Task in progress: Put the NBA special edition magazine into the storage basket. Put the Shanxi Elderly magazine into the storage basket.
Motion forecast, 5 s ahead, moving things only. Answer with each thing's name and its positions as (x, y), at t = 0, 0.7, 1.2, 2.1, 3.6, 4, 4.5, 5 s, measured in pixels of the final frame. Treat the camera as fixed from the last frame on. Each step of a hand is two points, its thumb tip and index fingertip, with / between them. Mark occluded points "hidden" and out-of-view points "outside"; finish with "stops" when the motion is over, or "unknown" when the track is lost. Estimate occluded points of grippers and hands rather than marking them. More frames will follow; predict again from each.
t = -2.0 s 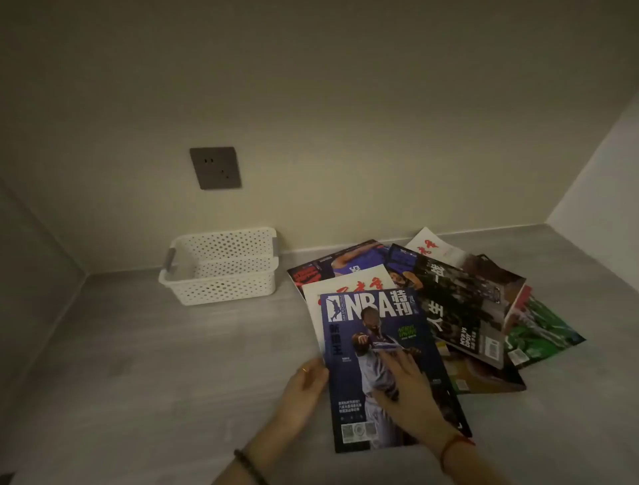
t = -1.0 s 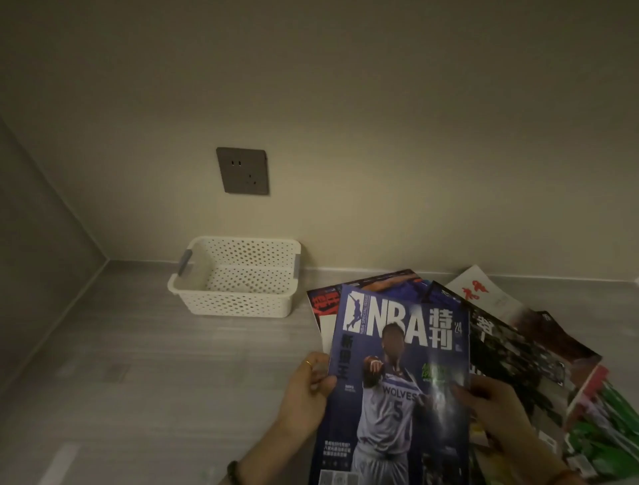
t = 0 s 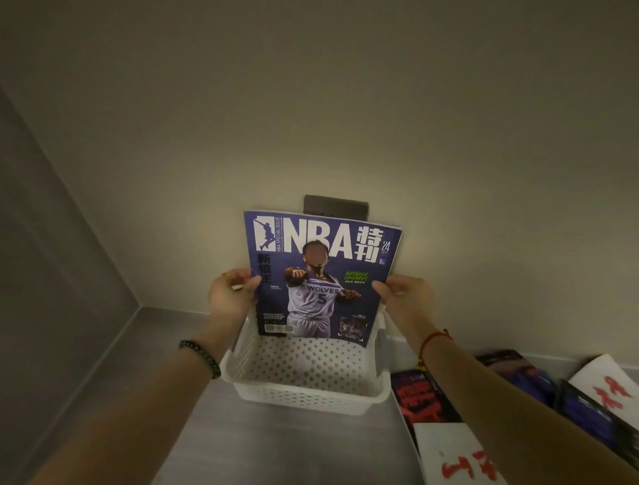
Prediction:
Shanxi Elderly magazine with green landscape: (457, 460) (457, 460) outside (349, 283) (313, 286) stops
white NBA playoffs magazine with dark back cover: (599, 425) (599, 425) (599, 425) (599, 425) (599, 425) outside (576, 471) (608, 478)
left hand: (257, 277)/(253, 275) (342, 443)/(330, 411) outside (298, 342)/(296, 328) (397, 399)/(376, 375) outside outside outside
right hand: (374, 282)/(373, 286) (536, 445)/(528, 431) outside (490, 379)/(482, 382) (579, 434)/(569, 411) outside outside outside

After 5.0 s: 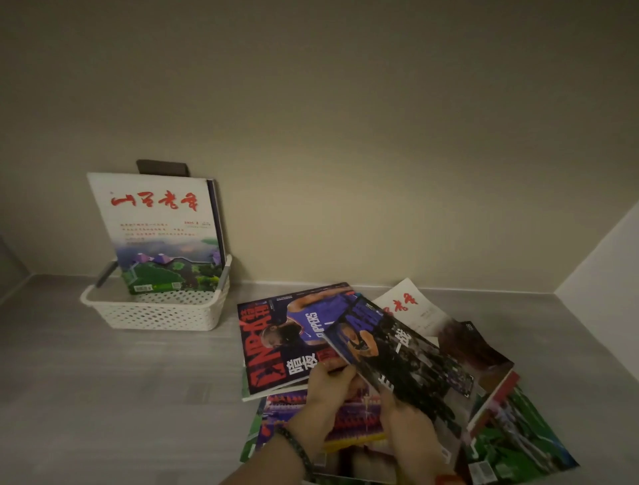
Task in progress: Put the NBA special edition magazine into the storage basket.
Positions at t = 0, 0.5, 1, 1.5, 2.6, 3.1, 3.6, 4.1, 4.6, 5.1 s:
white NBA playoffs magazine with dark back cover: (401, 362) (313, 286) (151, 204) (163, 222) (164, 237) (164, 237) (164, 237) (164, 237) hidden hidden
NBA magazine with large 3 and Clippers back cover: (298, 333) (298, 333) (298, 333) (298, 333) (298, 333) (311, 333) (314, 362) (285, 308) (145, 216) (154, 229)
left hand: (353, 367)/(355, 366) (263, 304)/(279, 311) (88, 219)/(105, 220) (118, 236)/(121, 234) (230, 338)/(234, 348) (259, 368)/(250, 364) (242, 381)/(239, 386) (215, 324)/(222, 328) (67, 219)/(84, 219) (105, 236)/(110, 236)
right hand: (380, 405)/(375, 378) (361, 274)/(350, 279) (224, 219)/(223, 223) (216, 237)/(212, 244) (336, 346)/(341, 324) (307, 384)/(310, 337) (310, 428)/(313, 420) (329, 275)/(315, 289) (198, 226)/(197, 217) (202, 236)/(190, 236)

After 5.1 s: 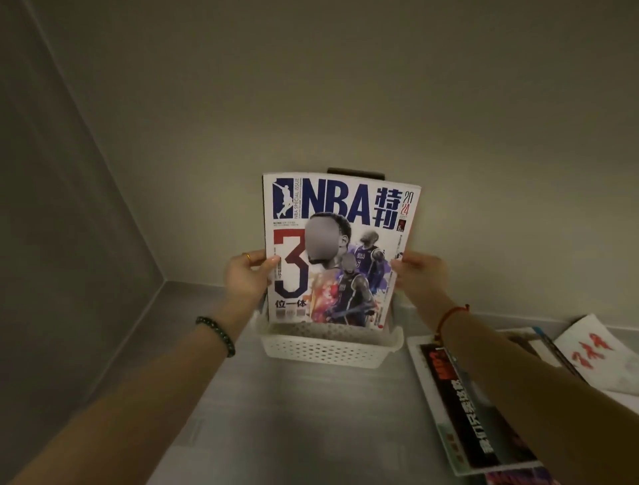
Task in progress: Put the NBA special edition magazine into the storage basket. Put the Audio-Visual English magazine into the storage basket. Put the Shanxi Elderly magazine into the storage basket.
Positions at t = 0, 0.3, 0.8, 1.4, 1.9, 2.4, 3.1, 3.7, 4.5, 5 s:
Audio-Visual English magazine: (484, 405) (484, 405) (484, 405) (526, 403) (545, 445) (494, 350) (332, 252) (335, 270) stops
Shanxi Elderly magazine with autumn forest: hidden hidden hidden hidden (483, 399) (483, 399) (483, 399) (483, 399) (488, 394) (511, 316)
left hand: (276, 256)/(275, 255) (281, 264)/(273, 263) (300, 282)/(283, 273) (455, 423)/(437, 415) (454, 452)/(446, 453) (423, 359)/(440, 365) (281, 256)/(279, 258) (302, 279)/(292, 279) (470, 453)/(470, 458) (486, 367)/(447, 342)
right hand: (390, 263)/(386, 265) (388, 273)/(383, 275) (453, 304)/(449, 290) outside/(511, 409) (567, 476)/(544, 462) (582, 320)/(560, 314) (387, 243)/(383, 245) (445, 294)/(446, 282) outside/(542, 429) outside

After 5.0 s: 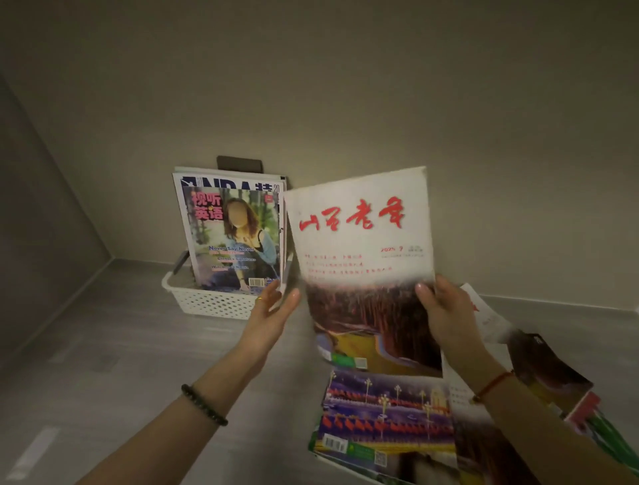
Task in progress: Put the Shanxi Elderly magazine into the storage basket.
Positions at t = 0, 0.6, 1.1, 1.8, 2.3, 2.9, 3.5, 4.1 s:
Shanxi Elderly magazine with autumn forest: (367, 272) (244, 189) (263, 243) (253, 241) (253, 288) stops
Shanxi Elderly magazine with red flags and lamps: (387, 410) (387, 410) (387, 410) (387, 410) (387, 410) (385, 391) (343, 285) (233, 214)
left hand: (296, 289)/(286, 279) (166, 198)/(172, 200) (194, 242)/(182, 235) (198, 231)/(194, 225) (274, 309)/(279, 307) (346, 377)/(343, 365) (285, 292)/(291, 281) (186, 223)/(183, 222)
right hand: (415, 285)/(407, 288) (273, 203)/(278, 202) (283, 241)/(289, 237) (279, 241)/(285, 232) (411, 356)/(418, 337) (418, 432)/(440, 388) (391, 308)/(387, 301) (275, 225)/(273, 227)

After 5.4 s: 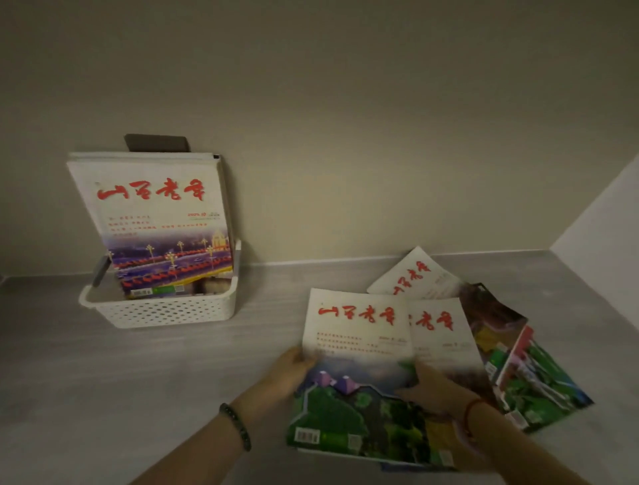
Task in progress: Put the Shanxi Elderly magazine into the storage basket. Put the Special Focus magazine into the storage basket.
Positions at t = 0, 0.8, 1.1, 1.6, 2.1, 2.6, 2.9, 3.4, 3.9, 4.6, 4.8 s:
Shanxi Elderly magazine with green landscape: (359, 372) (327, 280) (225, 182) (178, 216) (179, 232) (164, 230) stops
Special Focus magazine with sunset cover: hidden (360, 375) (360, 375) (360, 375) (360, 375) (360, 375) (360, 375) (365, 386) (349, 322) (161, 198) (169, 226)
left hand: (318, 352)/(322, 355) (273, 285)/(284, 275) (124, 200)/(135, 200) (98, 227)/(98, 227) (117, 237)/(119, 234) (194, 268)/(184, 253) (295, 331)/(296, 328) (339, 367)/(342, 360) (310, 336)/(307, 325) (85, 205)/(90, 204) (110, 238)/(105, 237)
right hand: (393, 390)/(405, 362) (383, 292)/(382, 283) (288, 193)/(283, 186) (221, 214)/(217, 215) (218, 241)/(223, 220) (316, 271)/(326, 243) (396, 330)/(402, 314) (409, 378)/(409, 382) (393, 303)/(394, 307) (205, 201)/(204, 199) (209, 227)/(208, 226)

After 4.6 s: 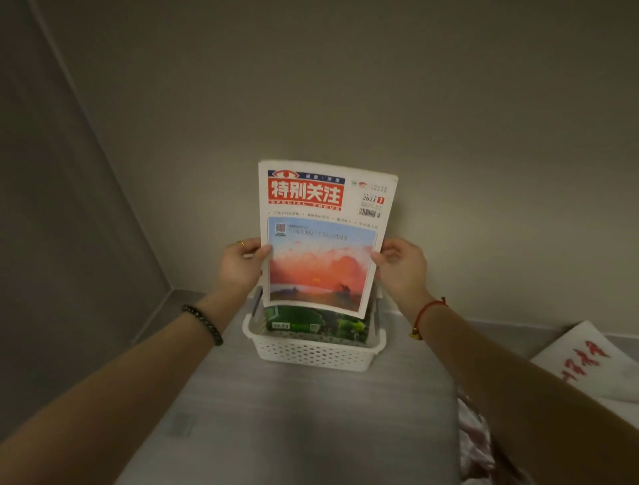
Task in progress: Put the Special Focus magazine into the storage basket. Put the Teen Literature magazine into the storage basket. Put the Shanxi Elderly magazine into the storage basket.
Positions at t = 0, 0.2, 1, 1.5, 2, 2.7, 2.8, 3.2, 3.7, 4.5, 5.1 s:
Special Focus magazine with sunset cover: (323, 240) (319, 266) (316, 279) (316, 279) (316, 279) (316, 279) (316, 279) hidden hidden hidden hidden
Teen Literature magazine with girl and hands: (481, 445) (481, 445) (481, 445) outside outside (335, 231) (325, 241) (313, 273) (312, 283) (354, 296) (354, 296)
Shanxi Elderly magazine with autumn forest: (621, 464) (621, 464) (621, 464) (621, 464) (621, 464) (621, 464) (621, 464) (621, 464) (621, 464) outside outside
left hand: (269, 244)/(268, 242) (273, 273)/(268, 271) (368, 343)/(360, 341) (494, 467)/(497, 469) (495, 468)/(502, 463) (274, 247)/(263, 240) (272, 256)/(262, 252) (276, 288)/(270, 287) (288, 298)/(265, 285) (554, 471)/outside outside
right hand: (373, 251)/(372, 249) (363, 273)/(361, 272) (501, 350)/(503, 345) outside outside (385, 251)/(384, 246) (377, 256)/(374, 252) (347, 284)/(351, 288) (397, 319)/(391, 312) outside outside

